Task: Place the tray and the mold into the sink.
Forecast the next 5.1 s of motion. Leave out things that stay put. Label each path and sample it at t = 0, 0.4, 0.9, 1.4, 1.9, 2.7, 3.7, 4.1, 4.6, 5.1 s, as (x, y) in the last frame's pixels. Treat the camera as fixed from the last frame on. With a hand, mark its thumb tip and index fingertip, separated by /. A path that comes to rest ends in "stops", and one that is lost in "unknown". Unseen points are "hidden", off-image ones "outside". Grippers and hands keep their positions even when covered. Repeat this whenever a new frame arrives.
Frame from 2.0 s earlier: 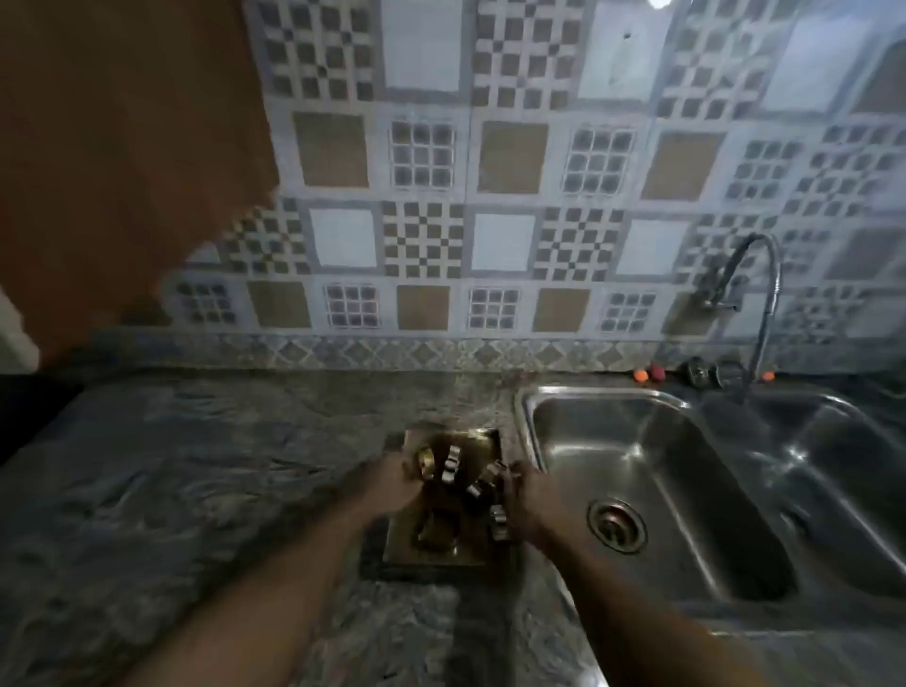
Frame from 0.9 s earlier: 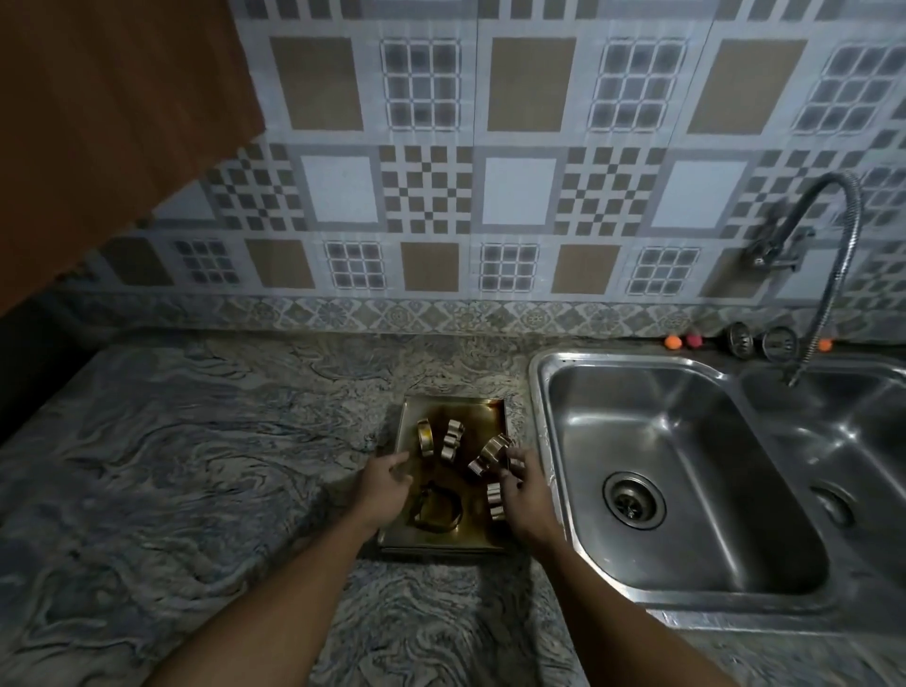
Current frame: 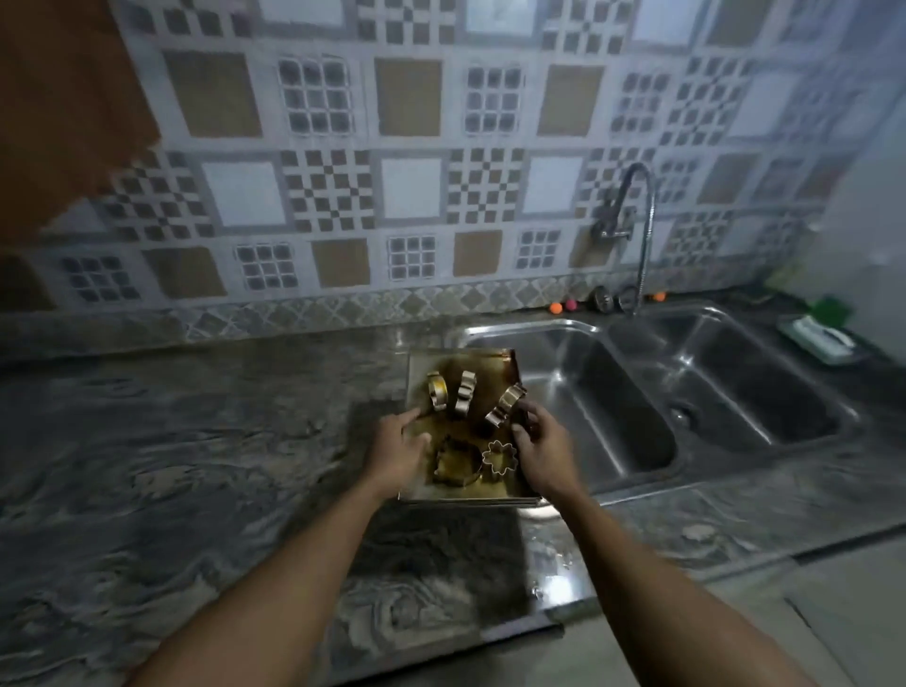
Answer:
stained metal baking tray: (467, 425) (664, 424) (826, 415) (782, 369) (715, 380) (677, 399) (672, 405) stops
bunch of metal cookie cutter molds: (471, 425) (674, 425) (839, 418) (794, 370) (728, 378) (691, 396) (686, 400) (687, 400) (694, 393) (699, 387)
left hand: (424, 436)/(416, 409) (622, 429)/(613, 398) (795, 414)/(794, 409) (761, 383)/(749, 359) (711, 381)/(700, 374) (673, 406)/(657, 390) (664, 415)/(647, 396) (670, 414)/(650, 395) (694, 409)/(664, 391) (713, 416)/(668, 365)
right hand: (515, 426)/(514, 403) (724, 449)/(721, 433) (890, 436)/(869, 422) (834, 377)/(818, 367) (754, 384)/(741, 374) (713, 401)/(702, 389) (710, 403)/(701, 389) (716, 399)/(702, 392) (718, 396)/(709, 386) (717, 409)/(699, 363)

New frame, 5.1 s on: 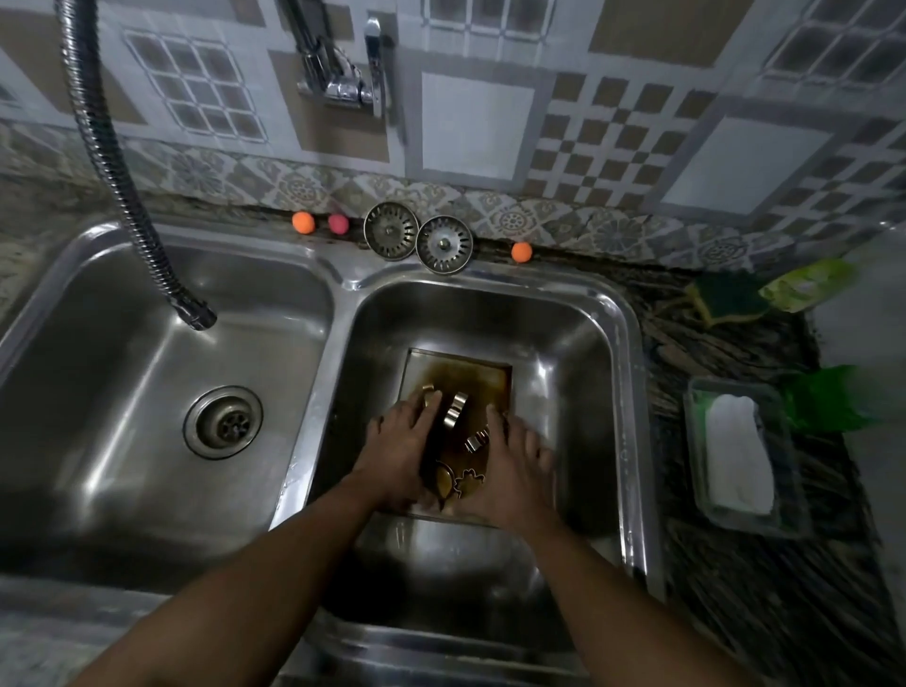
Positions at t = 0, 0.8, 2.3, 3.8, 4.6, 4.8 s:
bunch of metal cookie cutter molds: (456, 446) (456, 452) (458, 459) (469, 542) (474, 552) (472, 554)
left hand: (444, 500)/(436, 388) (441, 500)/(443, 394) (435, 500)/(453, 407) (432, 598)/(466, 516) (449, 597)/(460, 529) (454, 574)/(464, 515)
right hand: (443, 499)/(495, 403) (464, 418)/(472, 418) (453, 507)/(465, 408) (480, 605)/(482, 531) (471, 598)/(497, 561) (473, 575)/(502, 551)

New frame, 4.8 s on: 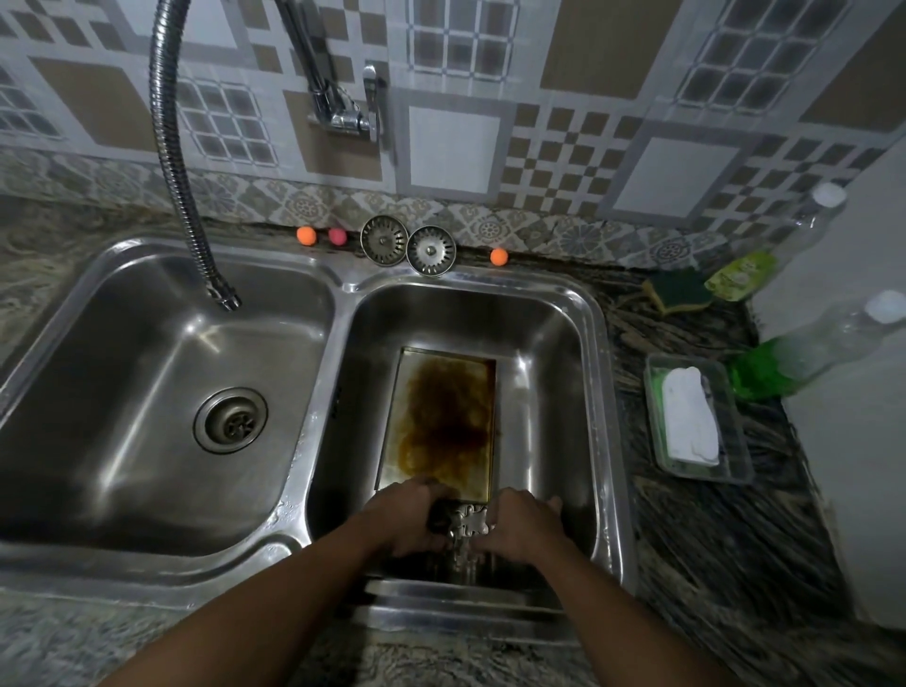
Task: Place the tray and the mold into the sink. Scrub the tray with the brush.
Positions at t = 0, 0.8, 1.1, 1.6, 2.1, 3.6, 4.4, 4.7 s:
stained metal baking tray: (440, 424) (444, 425) (442, 421) (445, 398) (458, 380) (425, 354) (455, 351) (449, 361)
white scrub brush with green bristles: (689, 415) (689, 415) (689, 415) (689, 415) (689, 415) (690, 371) (441, 280) (445, 287)
left hand: (448, 539)/(456, 489) (385, 429)/(390, 404) (378, 430)/(389, 429) (385, 412)/(385, 410) (413, 407)/(405, 345) (388, 393)/(408, 337) (404, 365)/(405, 313) (399, 379)/(397, 328)
right hand: (465, 535)/(491, 516) (488, 451)/(488, 441) (498, 447)/(489, 445) (500, 428)/(495, 421) (514, 398)/(512, 402) (704, 369)/(716, 348) (464, 266)/(466, 215) (470, 271)/(475, 222)

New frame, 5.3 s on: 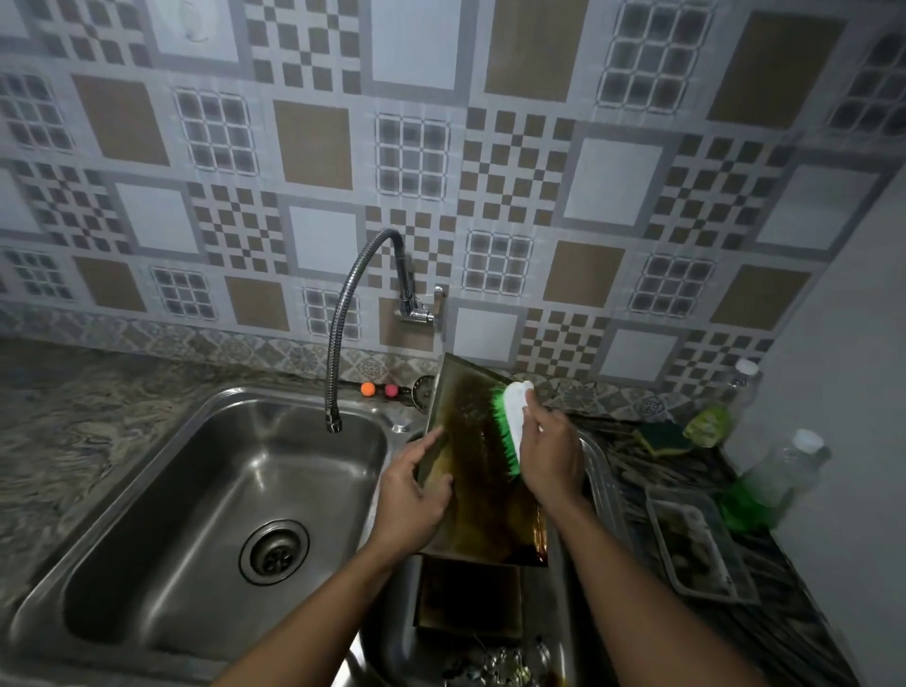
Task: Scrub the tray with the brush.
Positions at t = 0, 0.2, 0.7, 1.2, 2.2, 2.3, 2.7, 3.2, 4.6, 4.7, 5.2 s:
stained metal baking tray: (481, 465) (480, 443) (481, 429) (487, 432) (476, 458) (479, 452) (498, 434) (493, 432) (492, 488) (497, 486) (500, 483)
white scrub brush with green bristles: (514, 424) (473, 434) (458, 459) (468, 468) (584, 438) (573, 450) (568, 435) (541, 418) (673, 457) (627, 428) (509, 408)
left hand: (450, 474)/(444, 426) (451, 444)/(439, 407) (424, 423)/(432, 401) (440, 423)/(446, 405) (453, 471)/(431, 427) (455, 469)/(436, 425) (474, 443)/(448, 389) (522, 389)/(515, 355) (451, 430)/(452, 402) (460, 426)/(453, 395) (458, 414)/(450, 386)
right hand: (529, 409)/(533, 385) (488, 418)/(491, 392) (464, 459)/(463, 427) (477, 471)/(472, 439) (587, 430)/(585, 406) (568, 442)/(559, 430) (549, 433)/(540, 430) (516, 453)/(514, 429) (679, 448)/(681, 439) (634, 417)/(635, 407) (517, 390)/(517, 382)

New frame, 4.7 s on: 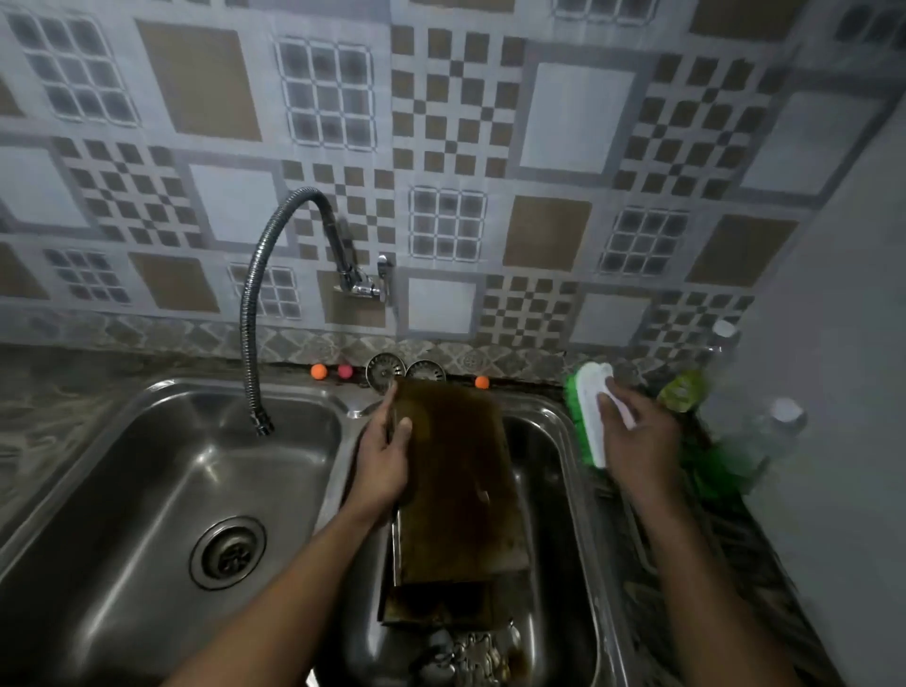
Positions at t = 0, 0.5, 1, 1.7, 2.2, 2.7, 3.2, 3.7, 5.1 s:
stained metal baking tray: (453, 482) (456, 481) (438, 465) (430, 443) (425, 435) (453, 476) (452, 477) (444, 481) (459, 466)
white scrub brush with green bristles: (593, 412) (462, 398) (441, 433) (491, 440) (510, 473) (458, 416) (480, 420) (659, 494) (643, 437)
left hand: (409, 418)/(401, 382) (404, 406)/(396, 374) (387, 397)/(390, 370) (369, 389)/(369, 364) (362, 384)/(360, 362) (401, 400)/(405, 373) (393, 410)/(396, 383) (416, 421)/(414, 388) (435, 416)/(439, 383)
right hand: (601, 399)/(603, 386) (471, 376)/(472, 364) (456, 413)/(455, 399) (498, 422)/(498, 409) (518, 457)/(517, 442) (472, 394)/(472, 383) (491, 394)/(491, 384) (660, 485)/(671, 472) (634, 453)/(618, 443)

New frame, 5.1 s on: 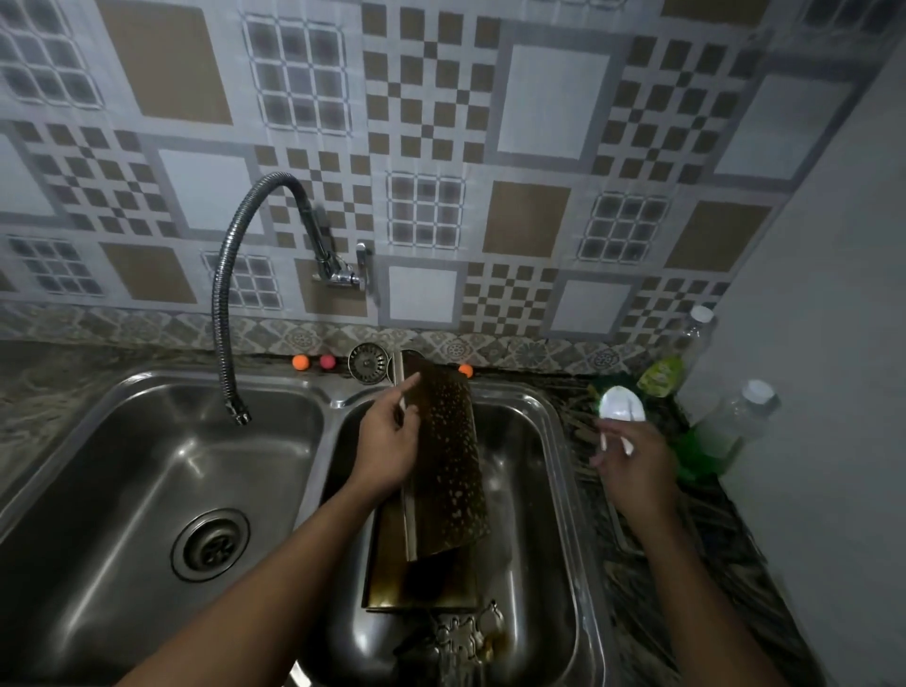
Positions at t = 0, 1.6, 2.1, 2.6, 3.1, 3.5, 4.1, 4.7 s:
stained metal baking tray: (440, 453) (189, 503) (190, 528) (190, 547) stops
darker stained metal baking tray: (419, 574) (419, 574) (419, 574) (419, 574) (419, 574) (419, 574) (424, 528) (424, 526)
white scrub brush with green bristles: (620, 421) (230, 504) (230, 512) (231, 517) (264, 486) (443, 481) (628, 478) (641, 477)
left hand: (414, 403)/(419, 370) (103, 542)/(117, 499) unknown
right hand: (611, 437)/(596, 427) (204, 524)/(200, 516) unknown

